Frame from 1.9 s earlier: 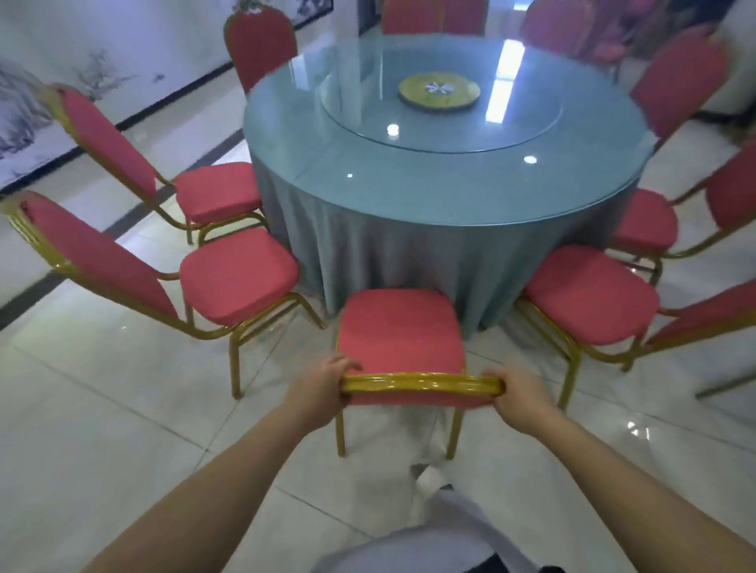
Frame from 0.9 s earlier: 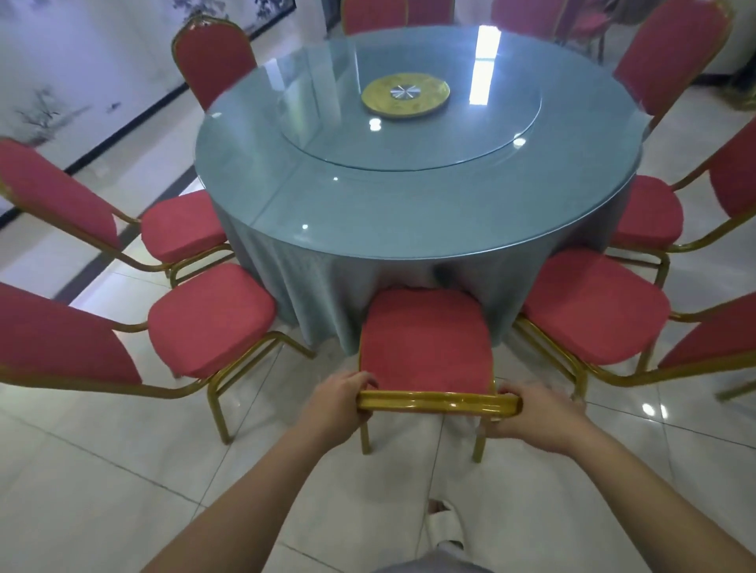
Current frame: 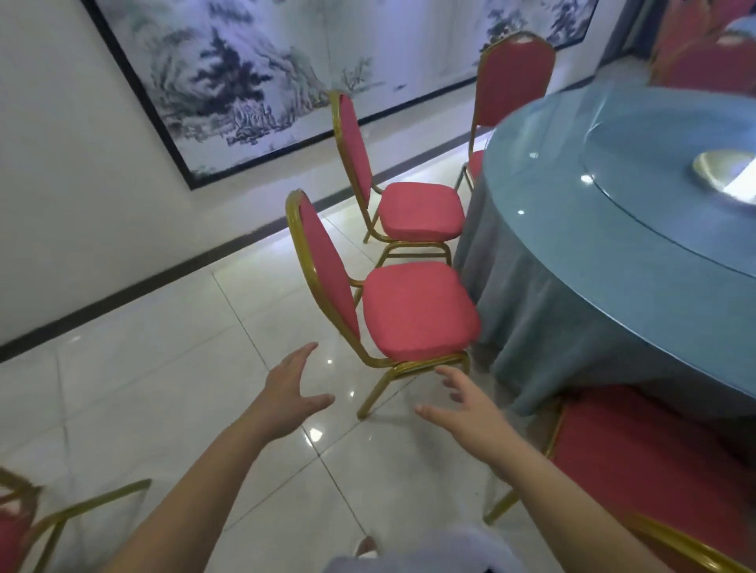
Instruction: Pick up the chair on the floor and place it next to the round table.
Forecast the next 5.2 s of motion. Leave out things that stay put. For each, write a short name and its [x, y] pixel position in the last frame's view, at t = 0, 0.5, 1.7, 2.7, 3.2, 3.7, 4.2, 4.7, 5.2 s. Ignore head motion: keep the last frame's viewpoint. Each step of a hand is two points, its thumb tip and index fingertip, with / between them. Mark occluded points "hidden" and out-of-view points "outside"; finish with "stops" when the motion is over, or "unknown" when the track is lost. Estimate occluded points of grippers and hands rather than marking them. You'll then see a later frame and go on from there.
red banquet chair with gold frame: [390, 310] [390, 310] [416, 323] [469, 329] [468, 336] stops
left hand: [335, 393]/[313, 340] [268, 279]/[257, 241] [318, 258]/[331, 248] [379, 240]/[408, 224] [323, 169]/[336, 148] [302, 113]/[314, 94] [334, 105]/[352, 89] [343, 108]/[351, 107] [353, 103]/[356, 106]
right hand: [412, 404]/[431, 362] [298, 283]/[328, 257] [318, 289]/[320, 282] [392, 264]/[418, 279] [326, 165]/[352, 161] [307, 121]/[335, 119] [326, 115]/[348, 115] [328, 114]/[349, 117] [333, 111]/[342, 110]

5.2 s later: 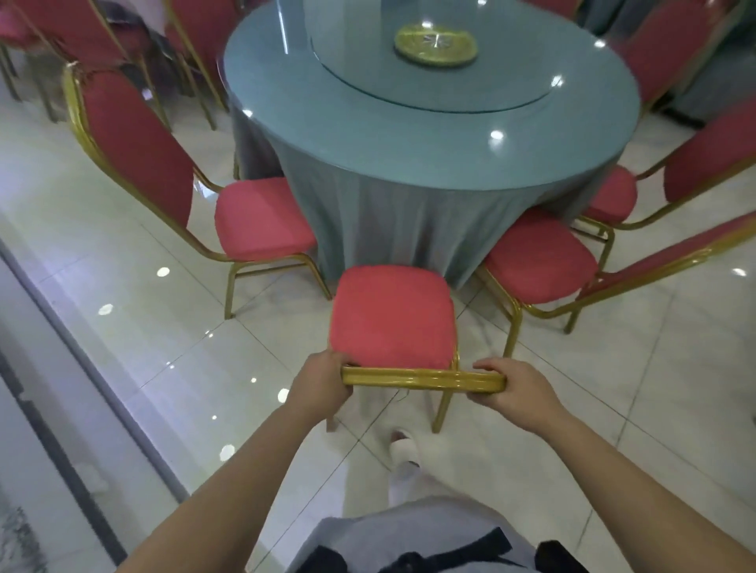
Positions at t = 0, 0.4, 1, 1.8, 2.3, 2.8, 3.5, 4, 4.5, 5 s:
red banquet chair with gold frame: [396, 333] [394, 304] [400, 280] [378, 272] stops
red banquet chair with gold frame: [230, 213] [230, 213] [230, 213] [230, 213] [230, 213] [232, 197] [215, 191] [172, 198] [185, 194] [229, 176]
left hand: [345, 384]/[361, 372] [325, 320]/[340, 311] [338, 268]/[349, 261] [102, 185]/[97, 154] [47, 116]/[52, 80] [79, 86]/[102, 53] [65, 81]/[79, 86] outside/[5, 106] [18, 88]/[37, 96] [89, 74]/[98, 82]
right hand: [467, 397]/[464, 373] [440, 336]/[444, 333] [440, 278]/[443, 278] [153, 214]/[175, 204] [88, 129]/[119, 125] [47, 98]/[101, 102] [40, 114]/[46, 107] outside/[19, 124] [23, 124]/[42, 118] [92, 103]/[102, 104]

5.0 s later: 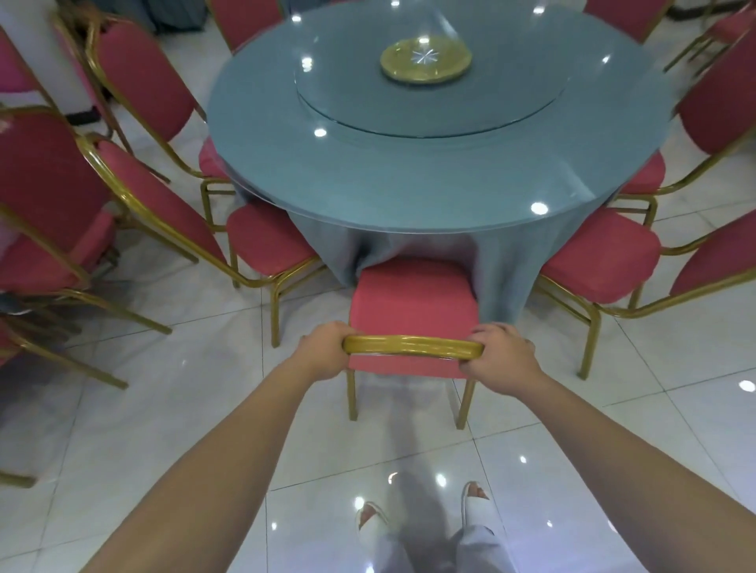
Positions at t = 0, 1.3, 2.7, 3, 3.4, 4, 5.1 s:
left hand: [346, 353]/[368, 348] [331, 338]/[352, 324] outside outside outside outside outside
right hand: [460, 364]/[453, 354] [449, 352]/[446, 352] outside outside outside outside outside

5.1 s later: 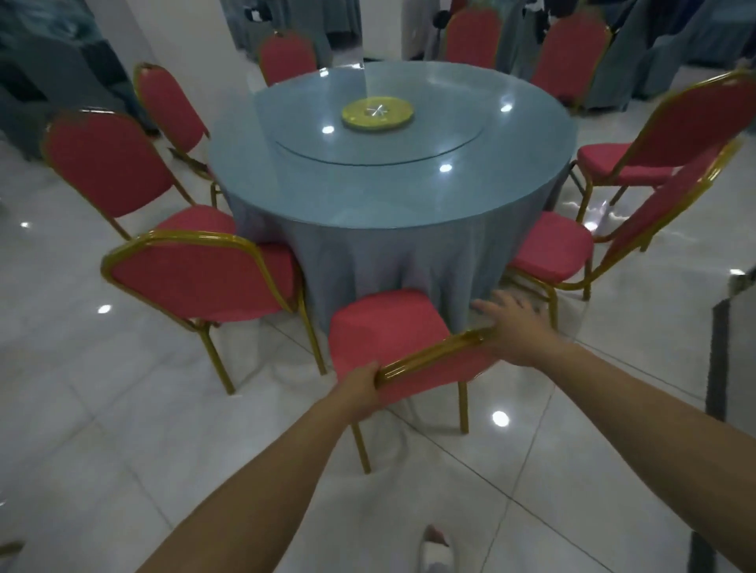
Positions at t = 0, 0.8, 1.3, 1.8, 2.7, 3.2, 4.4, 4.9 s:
red banquet chair with gold frame: [399, 348] [398, 326] [394, 304] [399, 315] stops
red banquet chair with gold frame: [215, 286] [215, 286] [215, 286] [215, 286] [218, 275] [204, 293] [240, 266] [247, 264]
left hand: [389, 400]/[383, 383] [326, 330]/[348, 321] [325, 289]/[339, 285] [169, 269]/[159, 229] [103, 268]/[129, 262] [47, 262]/[61, 266] [107, 220]/[110, 220] [114, 204]/[121, 209]
right hand: [482, 343]/[475, 307] [441, 323]/[449, 318] [415, 293]/[431, 278] [217, 271]/[234, 231] [197, 247]/[204, 248] [102, 289]/[109, 286] [145, 243]/[143, 242] [143, 232]/[145, 234]

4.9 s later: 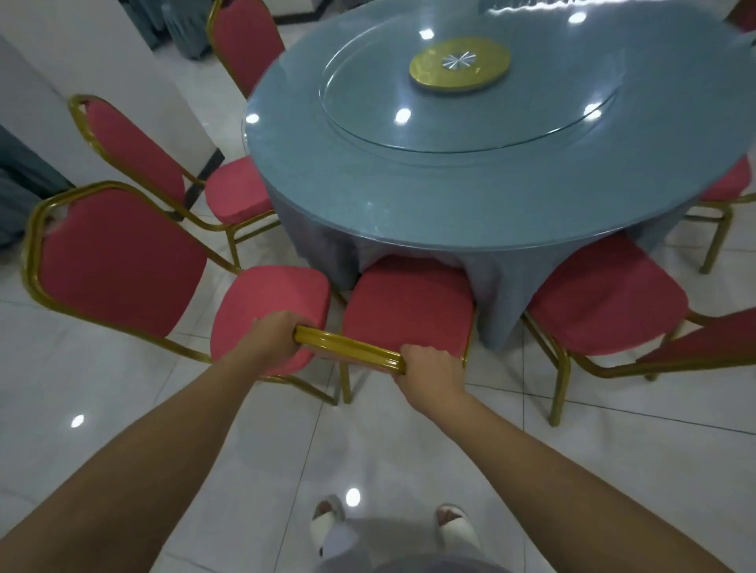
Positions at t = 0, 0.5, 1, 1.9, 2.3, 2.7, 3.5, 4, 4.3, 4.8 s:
red banquet chair with gold frame: [399, 321] [412, 333] [430, 353] [423, 309] [416, 314] stops
left hand: [301, 340]/[314, 342] [305, 346]/[322, 350] [323, 383]/[343, 391] [354, 336]/[362, 301] [377, 352]/[366, 286] [239, 433]/[217, 367] [3, 384]/outside outside [59, 226]/[69, 190] [78, 206]/[80, 204]
right hand: [399, 367]/[404, 369] [413, 395]/[420, 398] [437, 443]/[439, 440] [447, 380]/[459, 320] [445, 406]/[448, 368] [293, 424]/[295, 385] [81, 342]/[98, 310] outside/[79, 235] [34, 266]/[82, 235] [36, 270]/[61, 252]

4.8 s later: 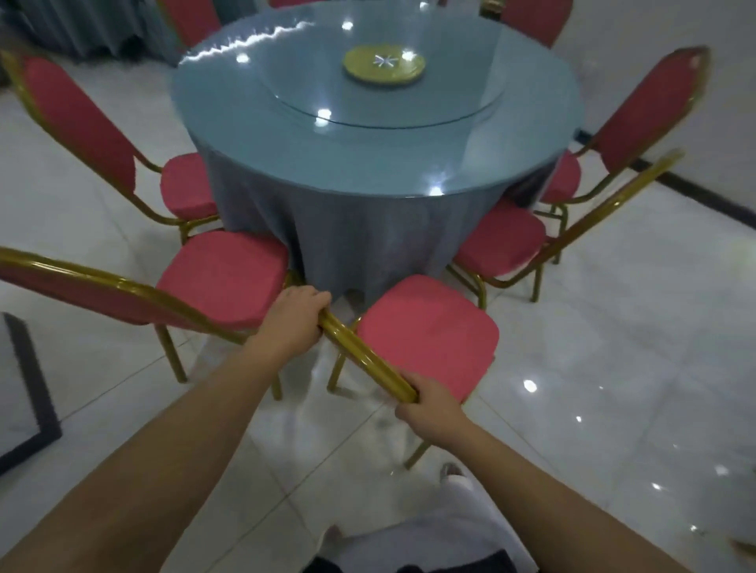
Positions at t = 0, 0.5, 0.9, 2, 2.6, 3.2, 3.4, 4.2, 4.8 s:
red banquet chair with gold frame: [413, 345] [367, 379] [368, 344] [367, 279] [382, 286] stops
red banquet chair with gold frame: [165, 177] [165, 177] [165, 177] [165, 177] [165, 177] [165, 177] [165, 177] [165, 177] [171, 159]
left hand: [317, 323]/[321, 316] [300, 462]/[307, 435] [305, 383]/[329, 379] [315, 254]/[323, 235] [45, 267]/[51, 238] outside outside outside [21, 66]/[44, 50]
right hand: [400, 410]/[384, 372] [431, 471]/[396, 441] [429, 386]/[408, 380] [389, 261]/[385, 249] [123, 264]/[125, 241] outside outside outside [16, 88]/[50, 84]

